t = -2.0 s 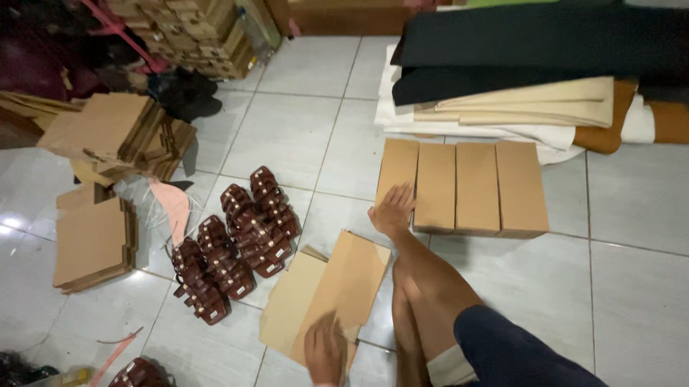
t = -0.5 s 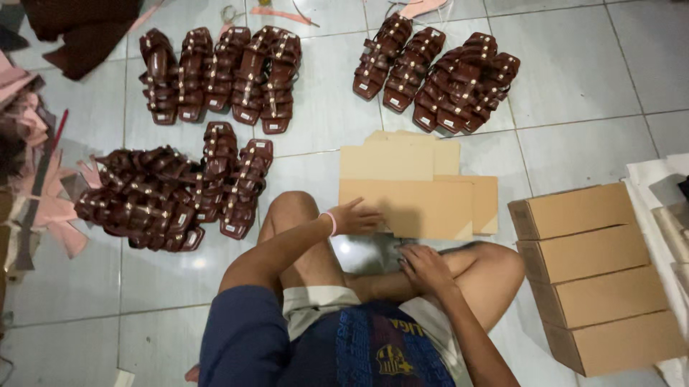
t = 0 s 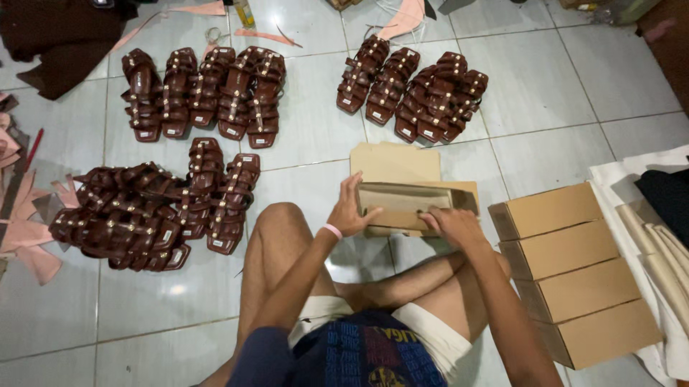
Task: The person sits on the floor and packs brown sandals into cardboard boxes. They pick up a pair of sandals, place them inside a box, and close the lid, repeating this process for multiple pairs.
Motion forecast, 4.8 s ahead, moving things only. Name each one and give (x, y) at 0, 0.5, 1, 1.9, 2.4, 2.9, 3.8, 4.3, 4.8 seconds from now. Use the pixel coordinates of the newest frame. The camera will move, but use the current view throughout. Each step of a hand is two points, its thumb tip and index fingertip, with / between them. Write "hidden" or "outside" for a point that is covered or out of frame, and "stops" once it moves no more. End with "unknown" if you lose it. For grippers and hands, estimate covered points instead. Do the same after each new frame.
cardboard shoe box: (409, 206) (415, 203) (420, 200) (407, 201) (421, 193) stops
brown strappy sandal: (227, 226) (227, 226) (227, 226) (227, 226) (222, 230) (309, 247) (325, 216) (293, 220) (301, 219)
brown strappy sandal: (240, 180) (240, 180) (240, 180) (240, 180) (232, 188) (392, 199) (418, 250) (379, 240) (376, 246)
left hand: (377, 209)/(360, 176) (385, 197)/(391, 182) (390, 197)/(386, 190) (288, 203)/(270, 195) (230, 239)/(196, 239) (295, 270)/(256, 245) (302, 234)/(340, 186) (275, 228)/(300, 180) (281, 222)/(313, 179)
right hand: (424, 219)/(431, 217) (449, 201)/(461, 194) (460, 196)/(463, 192) (436, 235)/(447, 219) (451, 239)/(471, 227) (461, 216)/(484, 169) (470, 281)/(468, 251) (466, 276)/(454, 267) (449, 294)/(424, 273)

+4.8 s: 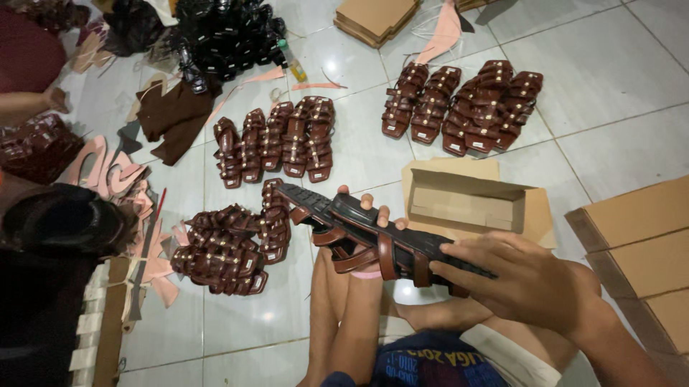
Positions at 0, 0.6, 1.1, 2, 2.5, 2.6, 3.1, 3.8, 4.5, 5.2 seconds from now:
brown strappy sandal: (339, 226) (334, 229) (341, 227) (351, 211) (424, 173) (420, 175) (406, 189) (383, 209) (368, 220) (443, 273)
brown strappy sandal: (420, 253) (422, 265) (432, 265) (444, 263) (457, 256) (460, 258) (455, 248) (452, 233) (482, 230) (519, 337)
left hand: (319, 226)/(341, 189) (330, 229)/(355, 191) (328, 222)/(363, 181) (342, 204)/(372, 171) (397, 203)/(393, 171) (396, 202)/(399, 176) (392, 189)/(369, 174) (386, 217)/(340, 183) (366, 218)/(365, 183) (403, 268)/(408, 257)
right hand: (474, 284)/(437, 260) (470, 332)/(434, 303) (433, 297)/(402, 261) (420, 226)/(400, 163) (479, 241)/(456, 230) (479, 235)/(451, 230) (478, 215)/(438, 219) (462, 270)/(481, 228) (463, 241)/(416, 218) (544, 323)/(529, 313)

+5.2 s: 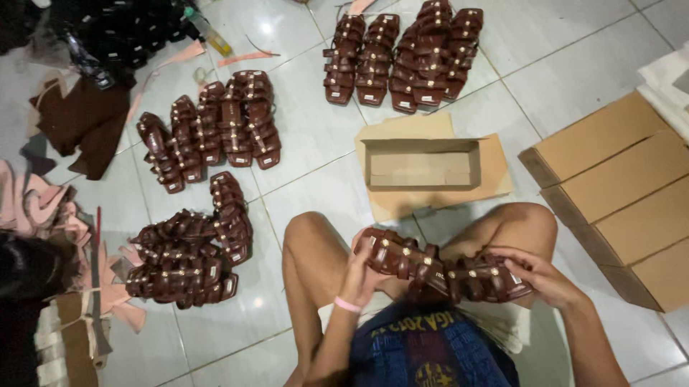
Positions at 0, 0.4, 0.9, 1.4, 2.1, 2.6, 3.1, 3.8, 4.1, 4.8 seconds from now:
cardboard shoe box: (422, 164) (422, 164) (422, 164) (422, 164) (404, 176) (401, 176) (409, 171) (397, 175) (404, 181) (406, 177)
brown strappy sandal: (401, 261) (416, 164) (411, 183) (374, 153) (374, 153) (374, 153) (374, 153) hidden hidden hidden
brown strappy sandal: (487, 279) (561, 252) (495, 253) (420, 176) (414, 184) (409, 185) (413, 177) hidden hidden hidden
left hand: (368, 244)/(371, 230) (381, 178)/(368, 155) (383, 207)/(397, 191) (375, 203)/(379, 176) (376, 202)/(379, 187) (372, 201)/(376, 173) (381, 203)/(375, 167) (373, 202)/(337, 172) (387, 212)/(389, 201) (384, 211)/(392, 200)
right hand: (508, 264)/(493, 256) (621, 255)/(611, 239) (549, 242)/(542, 228) (480, 186)/(467, 177) (459, 195)/(452, 183) (456, 193)/(446, 167) (451, 186)/(446, 168) (415, 196)/(389, 181) (448, 208)/(416, 194) (446, 213)/(423, 202)

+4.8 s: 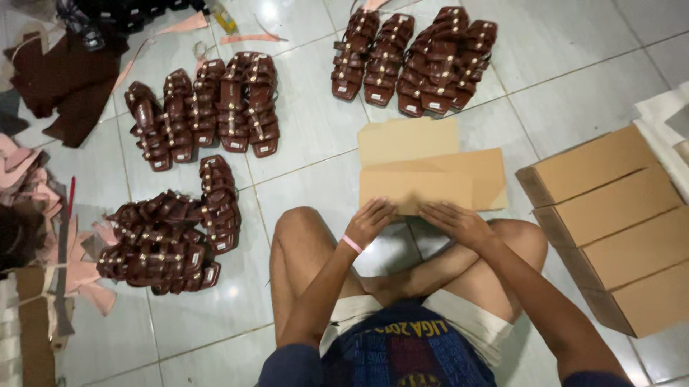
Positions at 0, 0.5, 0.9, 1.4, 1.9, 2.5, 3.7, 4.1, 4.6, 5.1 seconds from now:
cardboard shoe box: (416, 191) (455, 185) outside outside outside outside (608, 266) (608, 266) (608, 266) hidden
cardboard shoe box: (487, 175) (487, 175) (481, 202) (473, 210) (471, 211) (467, 208) (422, 214) (425, 210) (406, 217) (419, 216)
left hand: (385, 220)/(394, 210) (376, 185)/(367, 172) (407, 225)/(403, 195) (392, 256)/(428, 235) (399, 242)/(428, 235) (396, 244)/(423, 237) (398, 235)/(366, 195) (380, 224)/(386, 211) (382, 226)/(372, 198) (379, 210)/(379, 197)
right hand: (444, 228)/(424, 215) (467, 222)/(484, 165) outside (687, 288)/outside outside outside/(677, 324) (459, 233)/(467, 218) (426, 210)/(432, 203) (439, 230)/(438, 218) (442, 212)/(459, 188)

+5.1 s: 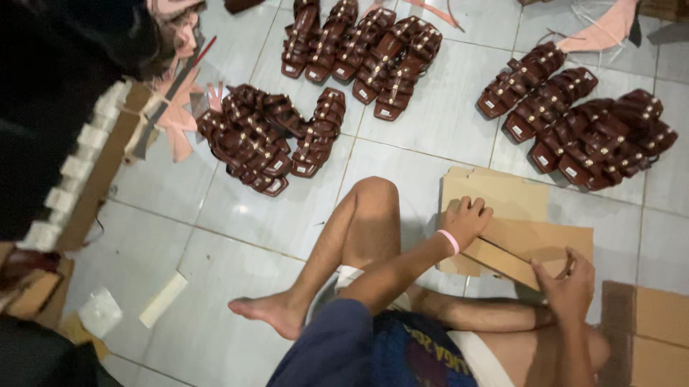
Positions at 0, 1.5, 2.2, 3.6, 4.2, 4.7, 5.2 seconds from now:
cardboard shoe box: (511, 253) (532, 227) stops
brown strappy sandal: (327, 112) (370, 82) (456, 183) (437, 172) (463, 199) (494, 188) (538, 215)
brown strappy sandal: (311, 154) (361, 156) (479, 274) (452, 274) (446, 299) (483, 295) (524, 314)
left hand: (476, 223)/(484, 213) (378, 186)/(341, 163) (440, 202)/(497, 182) (388, 202)/(507, 194) (431, 245)/(549, 237) (491, 217)/(529, 191) (573, 302)/(579, 214)
right hand: (536, 264)/(570, 252) (458, 261)/(496, 232) (495, 316)/(531, 290) (484, 370)/(511, 304) (523, 292)/(532, 249) (549, 312)/(585, 223) (574, 290)/(534, 248)

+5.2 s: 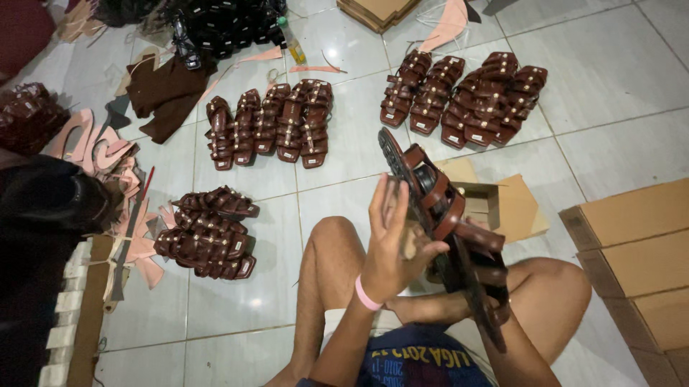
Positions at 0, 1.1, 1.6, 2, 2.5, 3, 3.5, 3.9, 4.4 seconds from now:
cardboard shoe box: (468, 206) (468, 206) (468, 206) (468, 206) (468, 206) (468, 206) (468, 206) (468, 206) (446, 215)
brown strappy sandal: (425, 193) (494, 163) (445, 210) (452, 227) (467, 197) (458, 199) (452, 193) (447, 179) (447, 179)
brown strappy sandal: (479, 279) (502, 252) (501, 274) (509, 324) (531, 327) (509, 284) (507, 273) (469, 239) (447, 213)
left hand: (447, 245)/(401, 181) (494, 354)/(491, 274) (366, 199)/(394, 178) (395, 227)/(400, 216) (418, 216)/(421, 192) (446, 223)/(450, 202) (431, 223)/(440, 197) (423, 228)/(438, 200) (407, 221)/(411, 200)
right hand: (476, 238)/(442, 220) (502, 203)/(444, 187) (494, 232)/(469, 229) (542, 347)/(518, 336) (571, 341)/(543, 326) (561, 287)/(519, 283) (562, 284)/(518, 278) (503, 276)/(485, 240) (482, 226)/(479, 204)

